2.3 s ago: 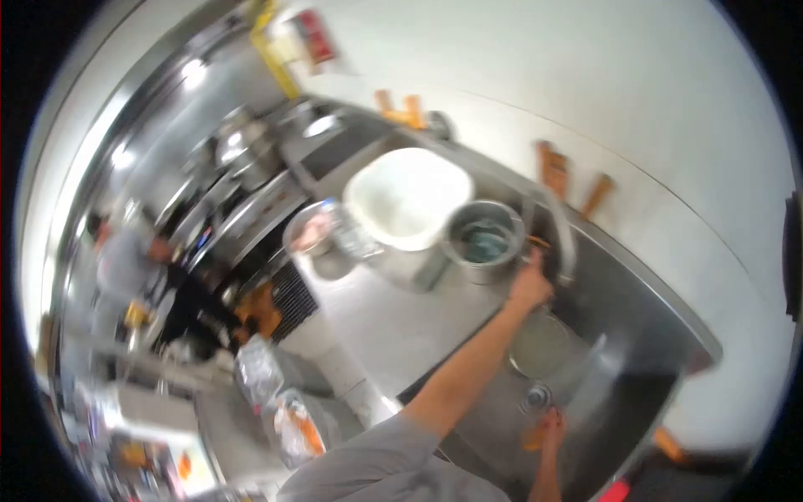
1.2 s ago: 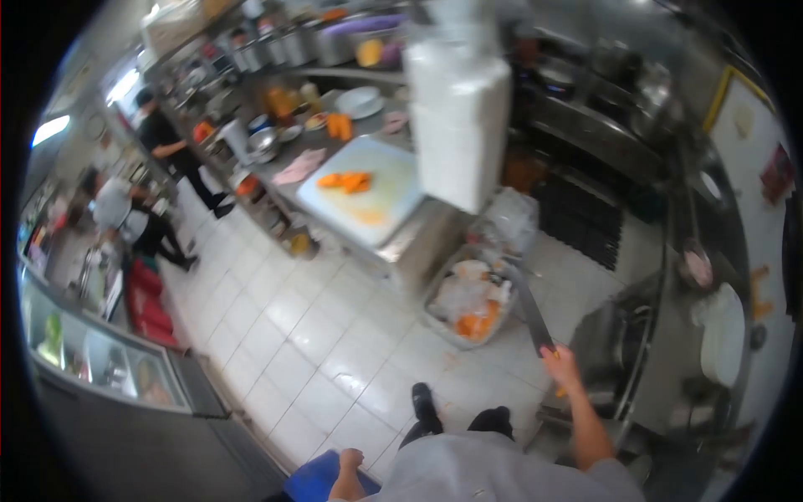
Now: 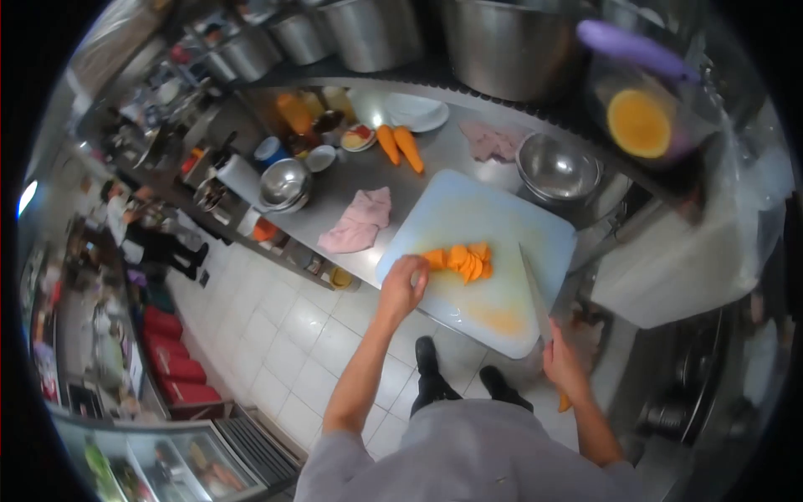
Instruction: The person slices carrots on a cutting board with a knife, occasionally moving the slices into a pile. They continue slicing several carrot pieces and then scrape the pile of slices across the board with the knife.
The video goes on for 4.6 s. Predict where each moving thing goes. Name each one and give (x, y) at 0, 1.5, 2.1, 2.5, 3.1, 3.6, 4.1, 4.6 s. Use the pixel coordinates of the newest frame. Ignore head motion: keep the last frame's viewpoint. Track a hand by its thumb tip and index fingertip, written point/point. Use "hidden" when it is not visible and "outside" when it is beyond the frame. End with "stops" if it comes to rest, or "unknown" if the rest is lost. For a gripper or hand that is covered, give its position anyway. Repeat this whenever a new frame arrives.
kitchen knife with orange handle: (538, 305) (446, 264) (445, 263) (445, 274) (445, 252) (444, 278) (445, 250) (442, 275)
partly cut carrot piece: (429, 260) (442, 264) stops
left hand: (422, 267)/(423, 260) (438, 263)/(442, 251) (438, 263)/(442, 251) (437, 262)/(441, 251) stops
right hand: (549, 344)/(553, 315) (441, 330)/(451, 284) (442, 330)/(451, 284) (439, 344)/(449, 299) (444, 318)/(452, 273) (438, 342)/(449, 297) (444, 313)/(452, 271) (438, 343)/(449, 297)

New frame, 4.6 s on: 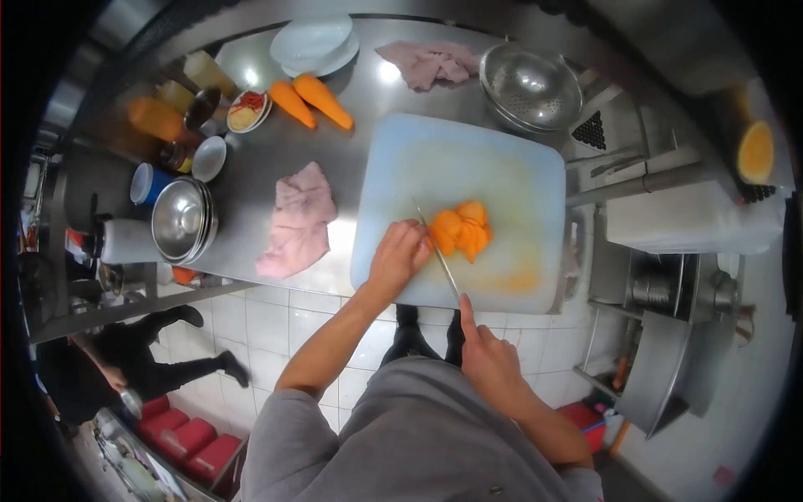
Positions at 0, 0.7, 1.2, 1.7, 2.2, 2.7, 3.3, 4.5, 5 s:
kitchen knife with orange handle: (443, 264) (435, 244) (424, 227) (436, 252) (424, 229) (490, 221) (456, 263) (441, 242) (447, 251)
pile of carrot slices: (462, 230) (462, 230) (462, 230) (462, 230) (462, 230) (505, 211) (498, 212) stops
right hand: (472, 346)/(467, 293) (470, 335)/(463, 280) (454, 311)/(449, 260) (470, 342)/(463, 290) (450, 307)/(445, 257) (507, 282)/(509, 239) (494, 340)/(484, 289) (480, 322)/(468, 271) (492, 330)/(478, 279)

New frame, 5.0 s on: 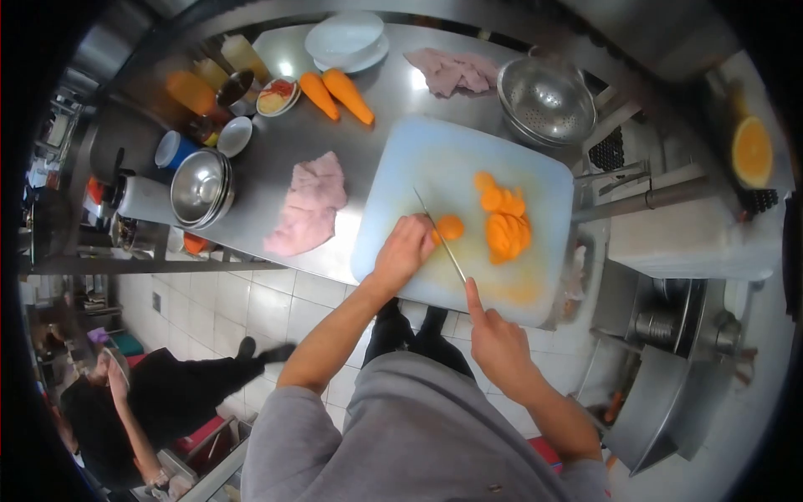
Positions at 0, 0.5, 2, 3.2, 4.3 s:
kitchen knife with orange handle: (445, 246) (433, 223) (446, 256) (431, 230) (438, 242)
right hand: (481, 331)/(472, 277) (463, 305)/(456, 255) (481, 342)/(472, 287) (467, 307)/(455, 258) (475, 318)/(464, 267)

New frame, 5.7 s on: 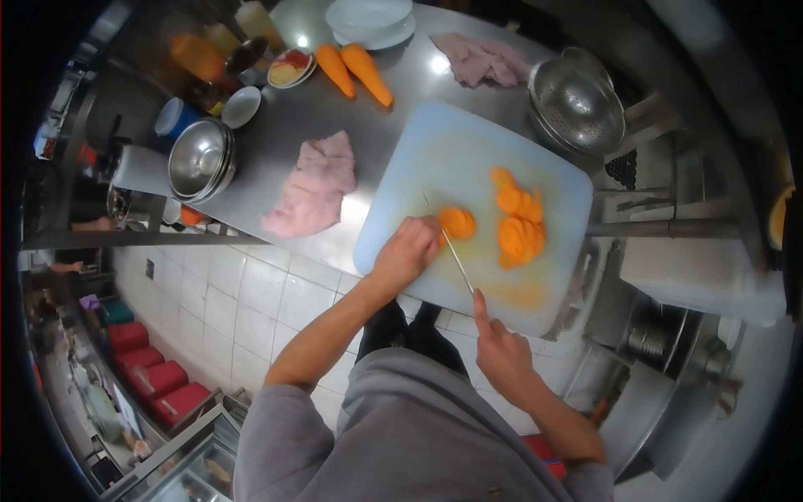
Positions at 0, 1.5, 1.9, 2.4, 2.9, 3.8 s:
right hand: (485, 341)/(478, 288) (486, 354)/(483, 303) (484, 328)/(480, 277) (490, 359)/(486, 308) (488, 342)/(481, 289) (485, 342)/(478, 290)

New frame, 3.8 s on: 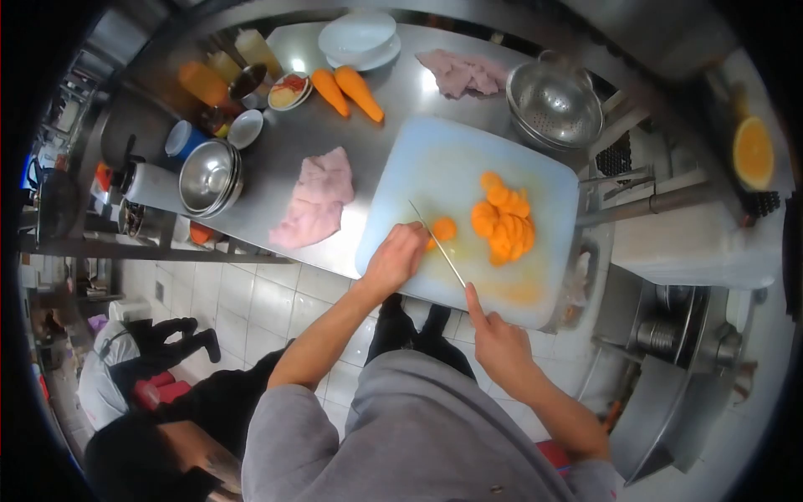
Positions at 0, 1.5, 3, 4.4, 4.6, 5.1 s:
kitchen knife with orange handle: (443, 251) (449, 267) (449, 269) (445, 247) (488, 234) (489, 331)
left hand: (423, 241)/(426, 231) (422, 242)/(424, 234) (423, 239)/(428, 229) (424, 236)/(425, 227) (429, 245)/(426, 229) (433, 263)/(420, 229)
right hand: (482, 333)/(470, 281) (491, 350)/(478, 298) (477, 353)/(471, 299) (478, 311)/(473, 267) (509, 302)/(514, 258) (507, 381)/(516, 347)

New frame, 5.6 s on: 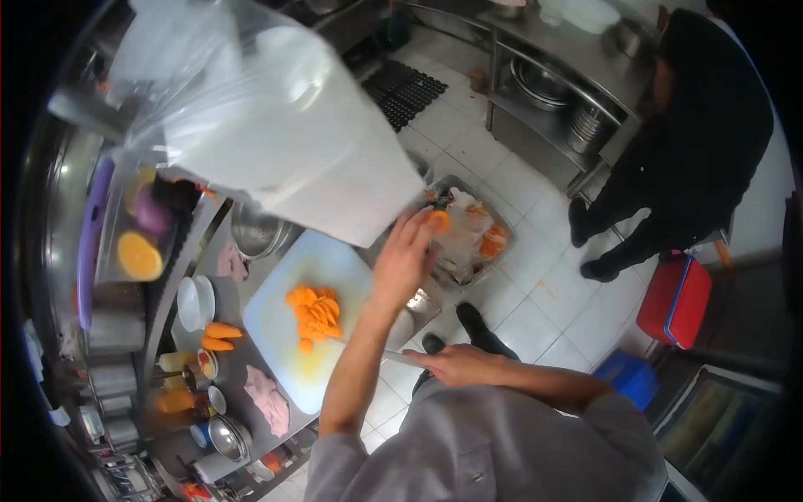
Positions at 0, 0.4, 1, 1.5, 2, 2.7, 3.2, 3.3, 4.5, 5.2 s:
kitchen knife with orange handle: (386, 354) (412, 342) (311, 358) (317, 348) (299, 350) (315, 334) (322, 341) (321, 340) (312, 352) (392, 360)
pile of carrot slices: (315, 314) (315, 314) (315, 314) (315, 314) (315, 314) (314, 302) (316, 290) stops
whole peeled carrot: (217, 344) (217, 344) (217, 344) (236, 341) (216, 367) (296, 373) (289, 378) (291, 376) (290, 370) (287, 390)
small carrot end piece: hidden hidden hidden hidden hidden hidden hidden hidden (309, 343) (312, 322)
left hand: (436, 262)/(442, 228) (382, 368)/(371, 339) (247, 387)/(243, 380) (212, 333)/(211, 334) (208, 365)/(215, 359) (309, 372)/(288, 363) (305, 370)/(290, 359) (301, 363)/(292, 355) (305, 361)/(298, 352) (317, 322)/(314, 314)
right hand: (438, 369)/(404, 347) (460, 359)/(433, 337) (349, 361)/(327, 352) (345, 362)/(326, 343) (336, 367)/(310, 348) (354, 331)/(327, 321) (379, 355)/(343, 339) (377, 366)/(341, 343) (358, 377)/(326, 355) (437, 388)/(416, 357)

